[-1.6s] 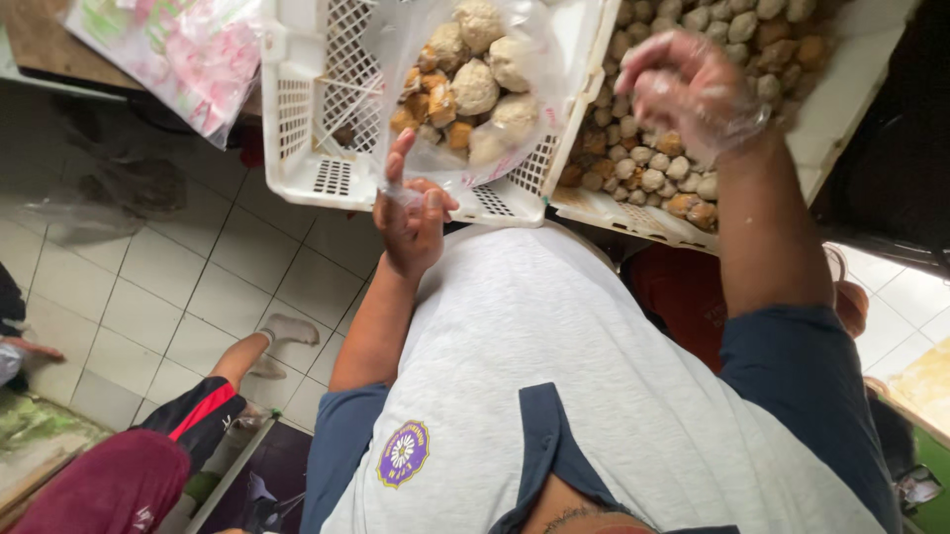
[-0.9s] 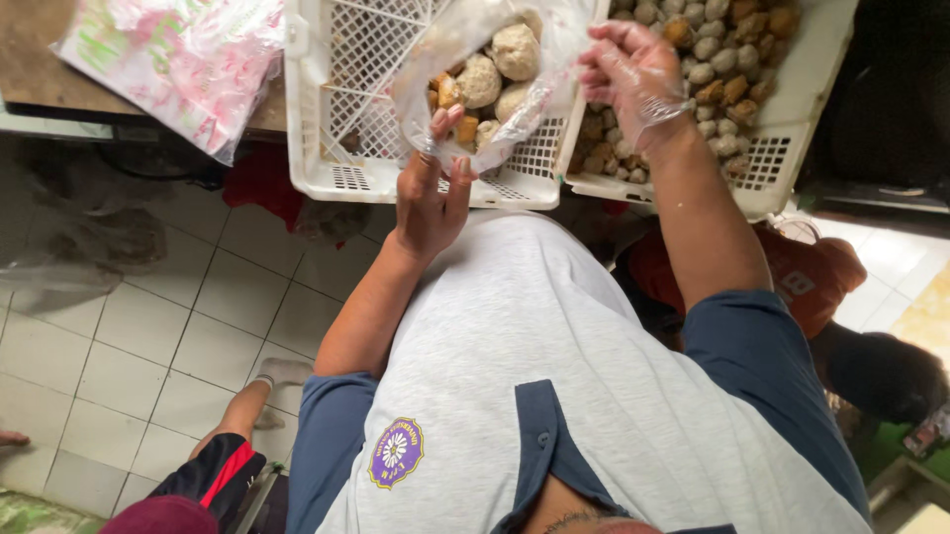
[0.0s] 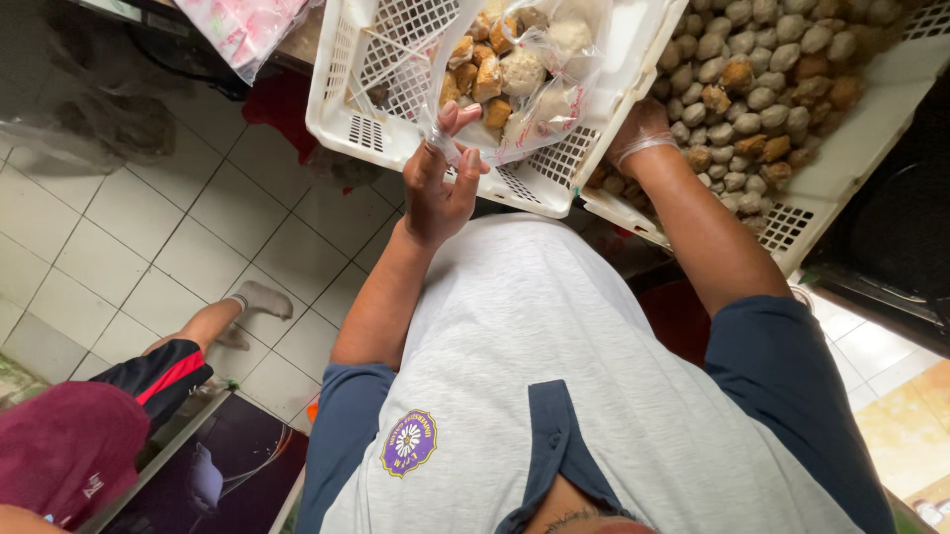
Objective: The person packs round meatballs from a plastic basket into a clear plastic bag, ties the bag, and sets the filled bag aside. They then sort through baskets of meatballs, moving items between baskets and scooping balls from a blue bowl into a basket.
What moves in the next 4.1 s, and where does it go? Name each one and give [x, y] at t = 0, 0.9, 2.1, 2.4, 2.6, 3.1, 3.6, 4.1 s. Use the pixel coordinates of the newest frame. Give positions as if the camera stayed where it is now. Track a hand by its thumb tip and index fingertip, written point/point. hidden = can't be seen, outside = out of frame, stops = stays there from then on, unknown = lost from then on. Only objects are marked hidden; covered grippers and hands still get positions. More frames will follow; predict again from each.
left hand: [474, 152]/[450, 102] [479, 158]/[463, 111] [470, 164]/[460, 117] [467, 166]/[454, 121] [468, 167]/[455, 125] [464, 167]/[448, 122] [474, 162]/[461, 116] [463, 161]/[449, 116]
right hand: [587, 113]/[592, 92] [610, 107]/[604, 106] [536, 175]/[541, 161] [621, 90]/[616, 83] [670, 126]/[668, 117] [644, 172]/[634, 154] [571, 156]/[568, 139] [652, 67]/[657, 44]

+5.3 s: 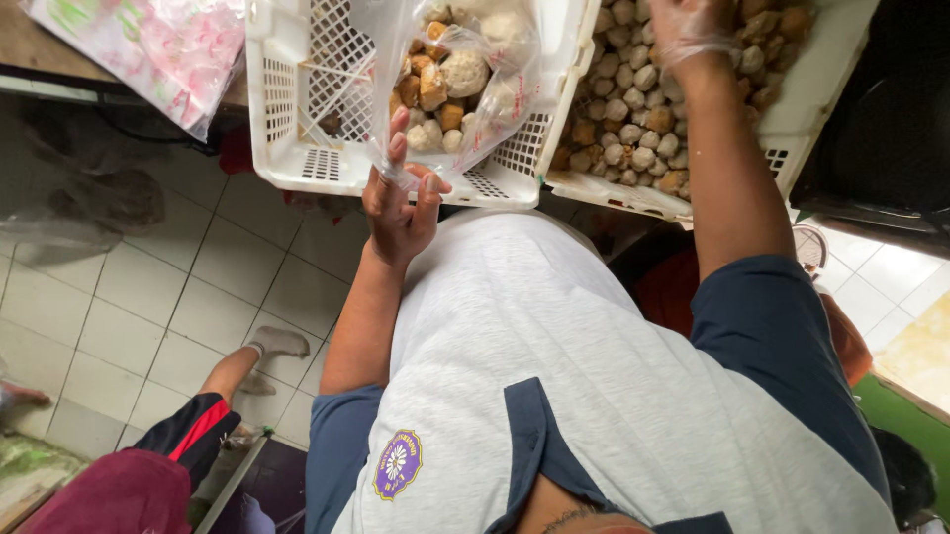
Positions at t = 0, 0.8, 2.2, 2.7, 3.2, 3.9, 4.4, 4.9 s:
clear plastic bag of meatballs: [456, 82] [457, 77] [455, 77] [465, 74] [463, 56] [460, 66] stops
right hand: [642, 3]/outside [595, 107]/[594, 90] [603, 81]/[604, 59] [585, 104]/[585, 96] [427, 140]/[408, 109] [631, 1]/outside [505, 69]/[490, 55] outside

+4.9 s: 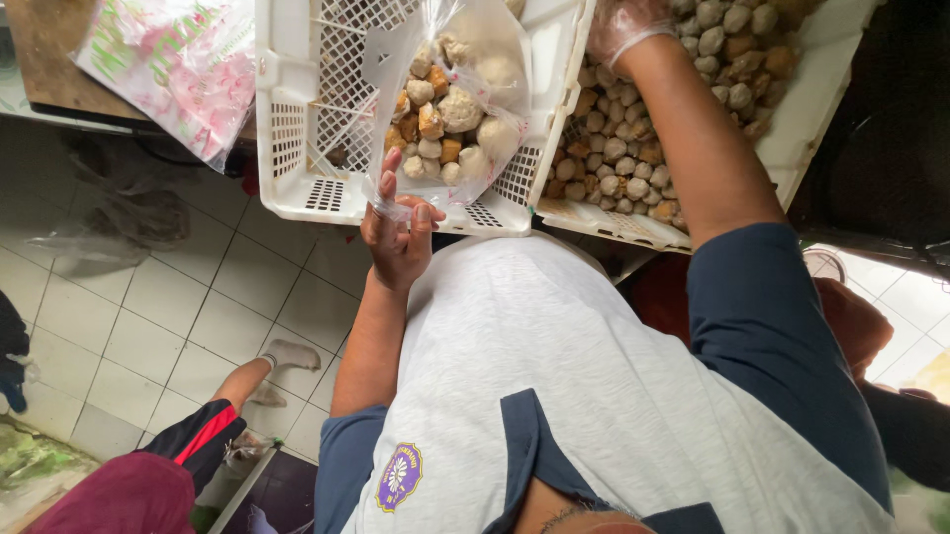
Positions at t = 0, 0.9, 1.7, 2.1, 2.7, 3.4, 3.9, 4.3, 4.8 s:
right hand: [611, 38]/[621, 24] [598, 45]/[592, 47] [609, 97]/[614, 90] [422, 158]/[409, 136] [614, 56]/[613, 49] [491, 190]/[479, 176] unknown

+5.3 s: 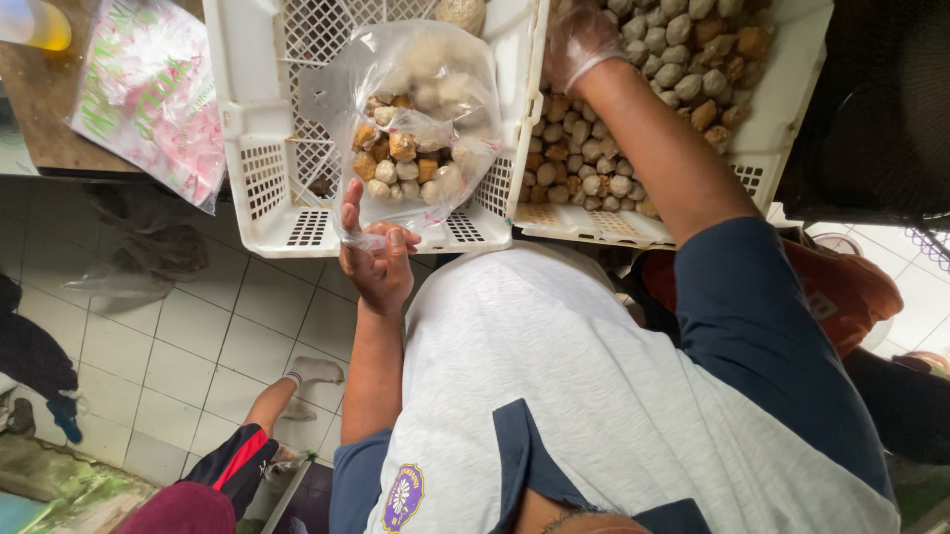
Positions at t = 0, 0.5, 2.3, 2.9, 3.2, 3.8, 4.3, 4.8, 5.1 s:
clear plastic bag of meatballs: [419, 126] [411, 128] [419, 138] [422, 120] [415, 125] [412, 139] [409, 135] [411, 136] [408, 147]
small grey meatball: hidden hidden hidden hidden hidden [616, 19] [423, 189] hidden hidden
left hand: [393, 230]/[346, 203] [402, 226]/[359, 202] [398, 233]/[358, 202] [386, 237]/[350, 206] [386, 236]/[348, 202] [391, 229]/[361, 198] stops
right hand: [552, 53]/[553, 28] [452, 199]/[444, 199] [589, 36]/[596, 35] [426, 200]/[406, 172] unknown

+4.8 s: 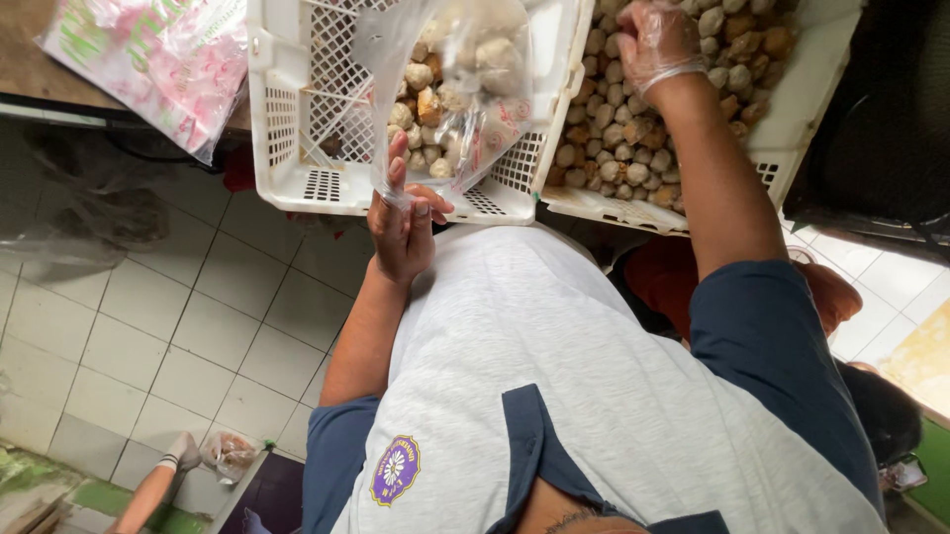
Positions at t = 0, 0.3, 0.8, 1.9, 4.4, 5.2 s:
right hand: [614, 32]/[618, 19] [607, 52]/[618, 43] [555, 84]/[559, 98] [572, 62]/[570, 28] [605, 10]/[606, 14] unknown

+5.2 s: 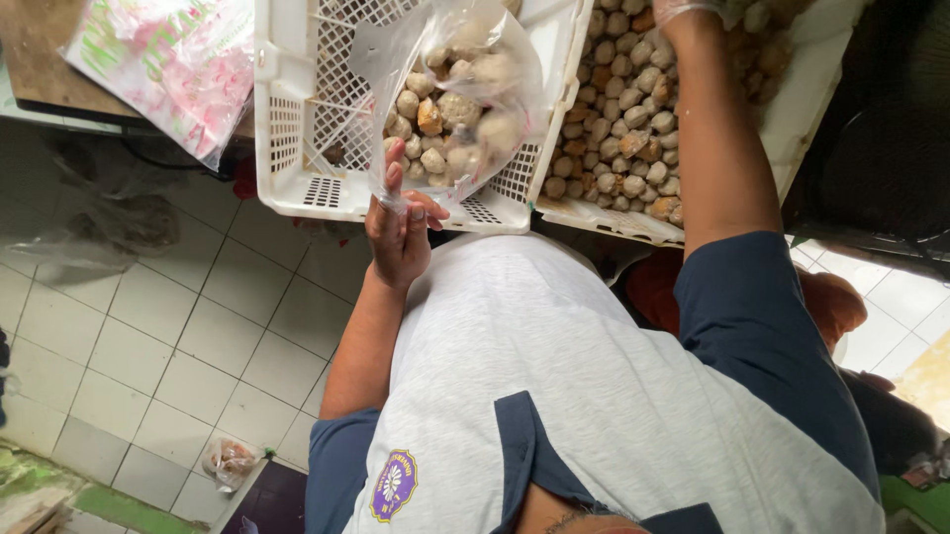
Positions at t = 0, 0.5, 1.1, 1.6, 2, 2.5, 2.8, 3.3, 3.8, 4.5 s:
clear plastic bag of meatballs: [456, 104] [454, 104] [456, 104] [451, 105] [447, 105] [449, 101] [454, 103] [448, 109] [438, 83] [417, 88]
left hand: [414, 201]/[394, 162] [413, 201]/[392, 163] [414, 203]/[393, 165] [415, 201]/[394, 163] [419, 202]/[399, 163] [419, 203]/[399, 162] [415, 204]/[392, 166] [418, 199]/[385, 159] [440, 175]/[403, 135] [496, 109]/[483, 83]

